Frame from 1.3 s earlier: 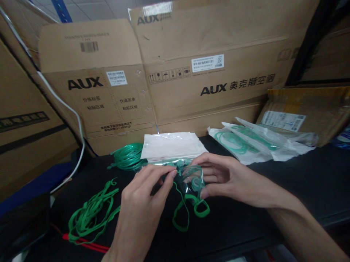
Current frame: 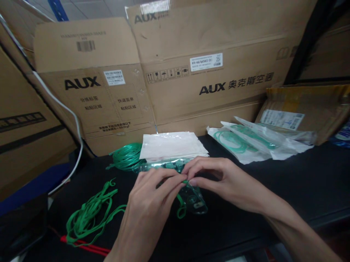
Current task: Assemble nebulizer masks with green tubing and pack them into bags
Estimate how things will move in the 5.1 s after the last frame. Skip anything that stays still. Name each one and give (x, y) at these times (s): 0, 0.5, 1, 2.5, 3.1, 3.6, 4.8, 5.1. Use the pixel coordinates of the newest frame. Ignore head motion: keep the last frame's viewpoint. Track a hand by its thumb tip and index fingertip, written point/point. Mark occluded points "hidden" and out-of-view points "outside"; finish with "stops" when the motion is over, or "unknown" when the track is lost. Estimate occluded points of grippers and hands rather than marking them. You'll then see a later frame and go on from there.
clear nebulizer mask with green strap: (193, 197) (191, 195) (182, 195) (176, 187) (171, 186) (177, 167) (184, 164) (183, 160)
left hand: (179, 181)/(186, 179) (188, 185)/(190, 175) (185, 187)/(189, 181) (175, 187)/(178, 181) (170, 186)/(174, 180) (176, 179)/(173, 176) (180, 176)/(181, 177) (172, 168)/(165, 163)
right hand: (188, 183)/(188, 186) (189, 176)/(186, 182) (192, 178)/(185, 182) (196, 175)/(192, 182) (207, 168)/(205, 174) (181, 174)/(177, 172) (180, 177)/(189, 156) (183, 168)/(189, 153)

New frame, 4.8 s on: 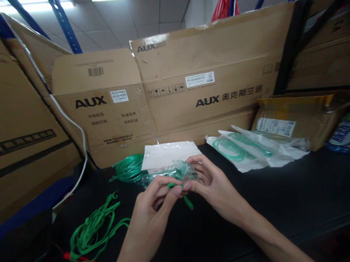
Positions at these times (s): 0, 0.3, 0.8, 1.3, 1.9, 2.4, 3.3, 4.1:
clear nebulizer mask with green strap: (183, 175) (182, 170) (186, 170) (190, 170) (180, 181) (193, 171) stops
coil of green tubing: hidden hidden hidden hidden hidden hidden (125, 158) (106, 146)
left hand: (179, 186)/(181, 187) (172, 178)/(166, 174) (179, 181)/(180, 176) (179, 185)/(183, 184) (176, 188)/(179, 189) (154, 166)/(156, 166) (127, 147)/(124, 148) (101, 128)/(103, 132)
right hand: (179, 187)/(188, 167) (182, 178)/(187, 164) (183, 173)/(182, 158) (184, 171)/(189, 160) (174, 193)/(173, 169) (183, 179)/(181, 160) (184, 180)/(182, 163) (184, 181)/(182, 164)

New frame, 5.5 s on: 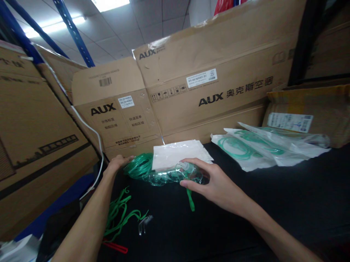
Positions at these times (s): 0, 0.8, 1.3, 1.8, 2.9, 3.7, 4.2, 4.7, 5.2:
clear nebulizer mask with green strap: (190, 173) (190, 172) (224, 143) (234, 165) (223, 178) outside outside (214, 217) (212, 212)
coil of green tubing: (131, 167) (98, 137) (168, 165) (205, 226) (210, 223) (206, 230) (205, 228) (194, 212) (195, 212)
left hand: (133, 156)/(130, 155) (95, 124)/(95, 127) (157, 152)/(160, 164) outside/(197, 224) (184, 204)/(187, 198) (188, 200)/(188, 203) (185, 200)/(185, 200) (183, 202)/(189, 204) (182, 210)/(190, 207)
right hand: (181, 183)/(179, 165) (181, 182)/(179, 165) (222, 140)/(213, 142) (222, 174)/(219, 166) (218, 181)/(211, 166) outside/(231, 230) outside/(235, 244) (215, 228)/(196, 200) (206, 221)/(194, 202)

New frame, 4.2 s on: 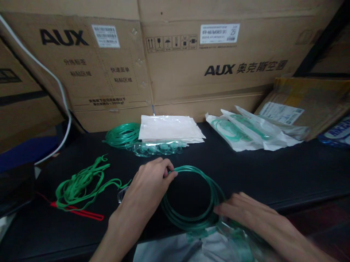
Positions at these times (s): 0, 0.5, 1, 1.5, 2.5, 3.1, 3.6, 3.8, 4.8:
clear nebulizer mask with green strap: (241, 240) (202, 189) (201, 184) (212, 174) (207, 183) (204, 172) (203, 165) (197, 163) (198, 163)
coil of green tubing: (191, 198) (182, 184) (184, 184) (184, 184) (179, 180) (177, 183) (178, 183) (179, 183) (174, 196)
left hand: (173, 172)/(173, 173) (172, 174)/(177, 177) (170, 181)/(178, 179) (178, 185)/(178, 186) (182, 180)/(185, 178) (182, 169)/(187, 168) (178, 166)/(183, 160) (177, 161)/(182, 159) (175, 156)/(181, 162)
right hand: (245, 240)/(222, 213) (199, 198)/(186, 173) (193, 193)/(184, 175) (199, 184)/(198, 160) (196, 190)/(195, 187) (190, 172)/(193, 180) (191, 165)/(195, 176) (185, 159)/(187, 172) (187, 161)/(184, 168)

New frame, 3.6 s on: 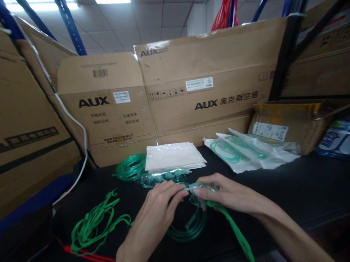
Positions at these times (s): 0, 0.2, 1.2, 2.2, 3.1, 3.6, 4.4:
clear nebulizer mask with green strap: (203, 191) (198, 190) (199, 189) (198, 193) (195, 189) (202, 216) (181, 200)
coil of green tubing: (185, 213) (185, 213) (182, 226) (181, 226) (180, 226) (177, 224) (184, 243)
left hand: (183, 194)/(187, 188) (181, 189)/(185, 186) (179, 185)/(185, 190) (180, 187)/(186, 185) (176, 184)/(182, 185) (166, 196)/(165, 191) (166, 207)/(169, 207)
right hand: (191, 192)/(199, 203) (186, 187)/(192, 200) (188, 188)/(188, 195) (191, 176)/(197, 207) (183, 190)/(183, 190) (209, 235)/(181, 214) (189, 197)/(181, 181)

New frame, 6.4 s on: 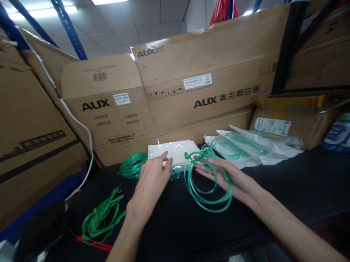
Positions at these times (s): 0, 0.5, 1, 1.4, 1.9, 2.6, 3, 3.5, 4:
clear nebulizer mask with green strap: (205, 160) (219, 177) (219, 178) (228, 187) (231, 193) (230, 198) (241, 212) (253, 213) (240, 198)
coil of green tubing: (209, 185) (222, 207) (224, 208) (224, 210) (236, 228) (235, 238) (252, 246) (258, 249) (260, 247)
white packaging bag: (172, 152) (172, 154) (173, 155) (178, 157) (191, 167) (206, 149) (208, 168) (214, 173) (221, 174)
left hand: (171, 159)/(169, 154) (201, 151)/(196, 148) (199, 153)/(194, 149) (192, 153)/(192, 153) (202, 180)/(205, 178) (220, 193)/(225, 190) (225, 189)/(229, 190) (246, 214)/(248, 211) (254, 213)/(257, 210)
right hand: (207, 160)/(205, 160) (222, 177)/(214, 176) (221, 176)/(212, 176) (235, 187)/(220, 179) (235, 194)/(223, 187) (219, 192)/(212, 190) (241, 212)/(228, 198) (237, 208)/(233, 198) (251, 207)/(248, 200)

